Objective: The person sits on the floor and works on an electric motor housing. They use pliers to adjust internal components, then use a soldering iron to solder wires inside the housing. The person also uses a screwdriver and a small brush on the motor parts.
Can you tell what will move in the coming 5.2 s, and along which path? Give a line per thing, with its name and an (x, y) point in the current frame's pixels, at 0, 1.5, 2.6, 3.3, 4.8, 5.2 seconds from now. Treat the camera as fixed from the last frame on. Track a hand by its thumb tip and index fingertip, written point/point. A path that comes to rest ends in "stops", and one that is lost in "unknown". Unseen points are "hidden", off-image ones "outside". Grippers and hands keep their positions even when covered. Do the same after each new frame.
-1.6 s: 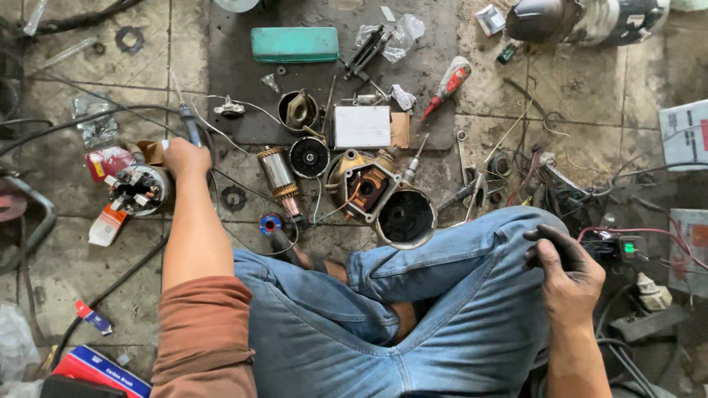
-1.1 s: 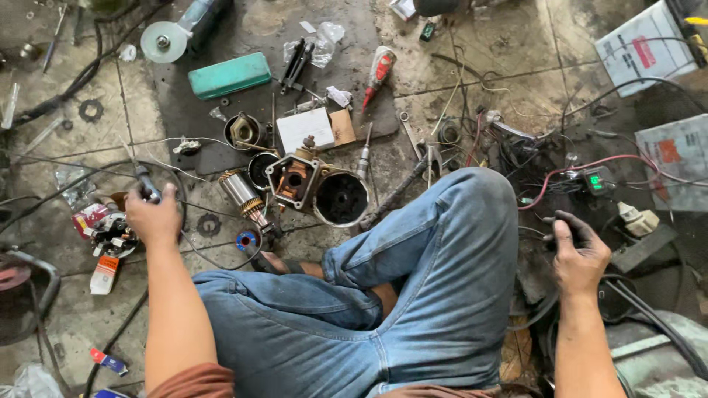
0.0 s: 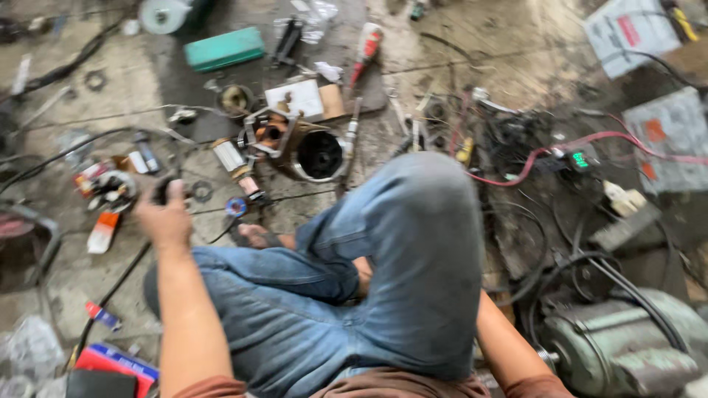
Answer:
orange-handled pliers: hidden (313, 171) (300, 166) (299, 165) (464, 169) hidden
left hand: (179, 173)/(174, 168) (249, 153)/(246, 152) (254, 158)/(249, 153) (254, 155)/(247, 148) (153, 268)/(138, 273) (138, 247)/(130, 251)
right hand: (416, 240)/(421, 225) (324, 188)/(321, 183) (308, 182)/(312, 177) (304, 188)/(316, 195) (478, 168)/(457, 161) (488, 137)/(476, 130)

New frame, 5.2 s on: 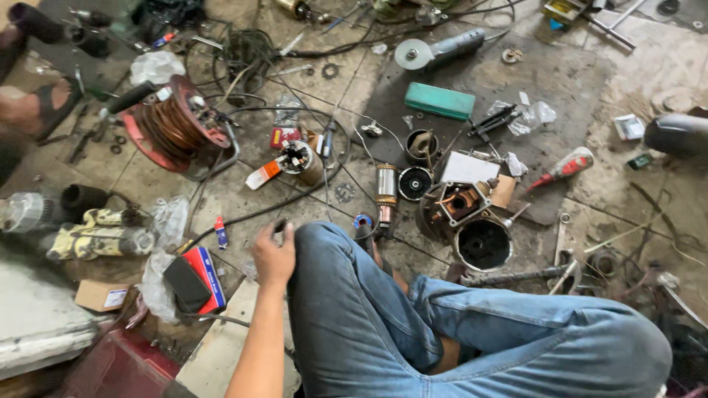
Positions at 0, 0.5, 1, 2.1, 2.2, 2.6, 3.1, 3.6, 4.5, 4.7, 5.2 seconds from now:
metal starter motor housing: (469, 221) (469, 221) (468, 221) (449, 224) (450, 224) (452, 227) (453, 223) (457, 222) (458, 217) (459, 215) (467, 214)
left hand: (292, 220)/(284, 218) (432, 207)/(415, 182) (446, 227)/(432, 198) (439, 208)/(435, 188) (440, 206)/(435, 185) (453, 199)/(455, 188) (459, 201)/(460, 194) (471, 206)/(476, 197) (468, 216)/(469, 200) (466, 216)/(466, 207) (461, 217)/(464, 204)
right hand: (672, 348)/(656, 327) (650, 288)/(652, 277) (495, 226)/(503, 210) (478, 255)/(476, 249) (483, 254)/(481, 249) (487, 255)/(487, 250) (486, 256)/(484, 249) (494, 249)/(497, 237) (495, 253)/(499, 244) (495, 253)/(498, 244) (496, 257)/(511, 225)

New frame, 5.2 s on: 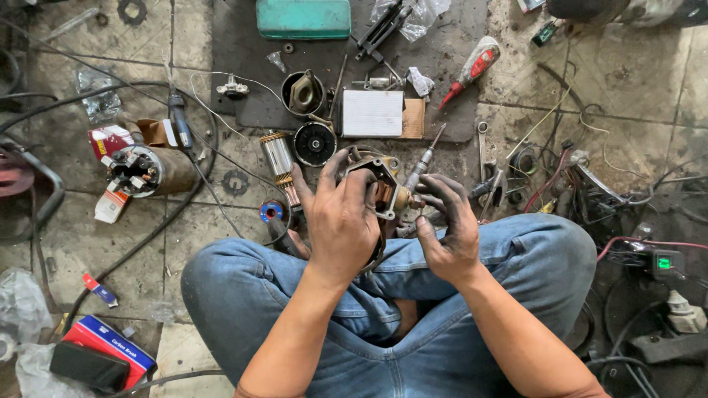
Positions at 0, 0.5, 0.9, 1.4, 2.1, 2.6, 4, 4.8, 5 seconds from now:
metal starter motor housing: (373, 201) (377, 200) (357, 209) (334, 214) (356, 208) stops
left hand: (369, 191)/(368, 175) (375, 184)/(372, 173) (331, 178)/(323, 165) (226, 176)/(206, 165) (317, 188)/(306, 168) (144, 174)/(167, 178) (218, 138)/(226, 146) (159, 153)/(187, 149) (173, 150)/(198, 150)
right hand: (421, 217)/(428, 177) (397, 229)/(413, 183) (412, 231)/(430, 183) (483, 200)/(500, 177) (426, 178)/(416, 157) (469, 144)/(458, 152) (556, 120)/(528, 129) (433, 153)/(419, 158) (438, 153)/(421, 160)

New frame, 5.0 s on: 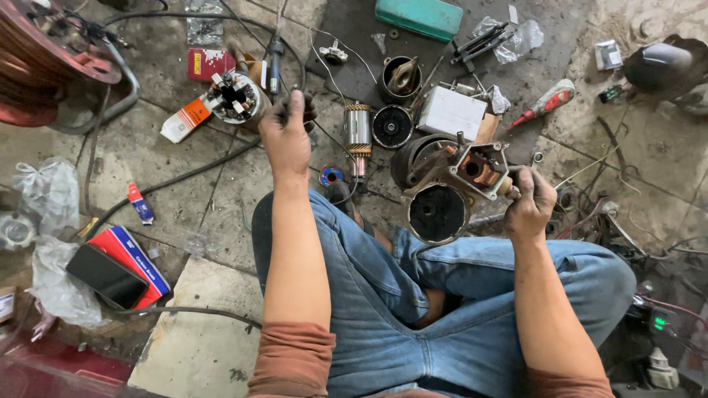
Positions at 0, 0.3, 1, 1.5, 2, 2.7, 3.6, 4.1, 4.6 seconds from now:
small carbon brush with wire lead: hidden hidden hidden hidden hidden (458, 267) (468, 278) (464, 308) (446, 259)
left hand: (297, 89)/(311, 97) (346, 114)/(343, 112) (385, 172)/(381, 172) (390, 177)/(383, 171) (376, 178)/(376, 169) (459, 288)/(450, 267) (460, 286)/(465, 279) (467, 324)/(458, 315) (443, 258)/(446, 258)
right hand: (524, 164)/(504, 167) (536, 168)/(521, 167) (559, 164)/(542, 166) (563, 164)/(546, 164) (556, 193)/(546, 184) (479, 272)/(486, 251) (474, 285)/(468, 279) (473, 323)/(467, 309) outside/(702, 271)

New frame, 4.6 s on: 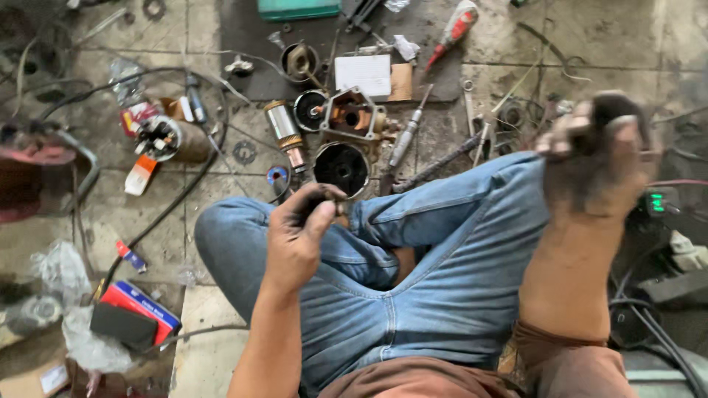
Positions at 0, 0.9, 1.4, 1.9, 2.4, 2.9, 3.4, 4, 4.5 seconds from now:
red utility knife: hidden (478, 181) (478, 181) (587, 190) (427, 184) (392, 180) (393, 175) (488, 110) (394, 185)
small carbon brush with wire lead: (337, 207) (264, 182) (287, 180) (315, 179) (348, 176) (348, 190) (373, 188) (379, 204) (383, 188)
left hand: (331, 206)/(339, 206) (269, 190)/(283, 204) (284, 199)/(295, 202) (372, 173)/(381, 183) (351, 184)/(353, 187) (357, 203)/(355, 193) (394, 191)/(375, 200) (403, 207)/(392, 213) (387, 193)/(384, 191)
right hand: (609, 140)/(585, 129) (515, 255)/(524, 251) (492, 177)/(510, 166) (560, 200)/(582, 181) (410, 203)/(421, 174) (387, 190)/(398, 167) (390, 175)/(408, 160) (468, 102)/(473, 109) (402, 188)/(413, 175)

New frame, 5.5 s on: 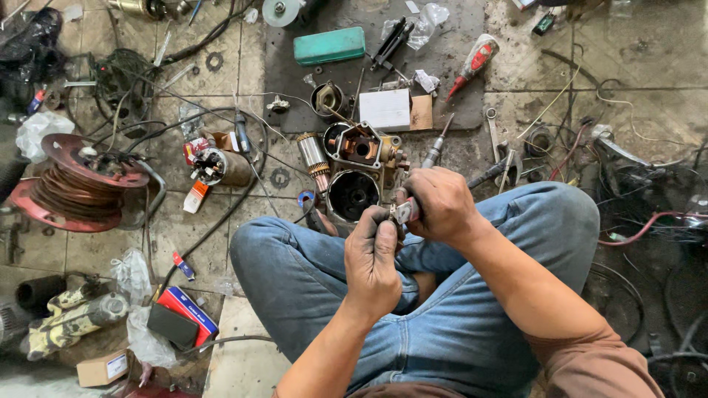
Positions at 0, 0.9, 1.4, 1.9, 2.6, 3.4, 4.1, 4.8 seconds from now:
red utility knife: (408, 210) (406, 208) (407, 211) (409, 205) (404, 206) (400, 206) (402, 207) (430, 202)
left hand: (390, 221)/(401, 223) (391, 212)/(395, 213) (393, 223)/(400, 225) (397, 221)/(403, 215) (387, 212)/(389, 205) (380, 214)/(380, 201) (384, 216)/(391, 206) (379, 215)/(380, 206)
right hand: (399, 197)/(415, 194) (403, 216)/(412, 203) (402, 210)/(408, 198) (406, 213)/(409, 201) (402, 212)/(411, 199) (402, 214)/(412, 198) (403, 211)/(413, 196) (409, 221)/(399, 186)

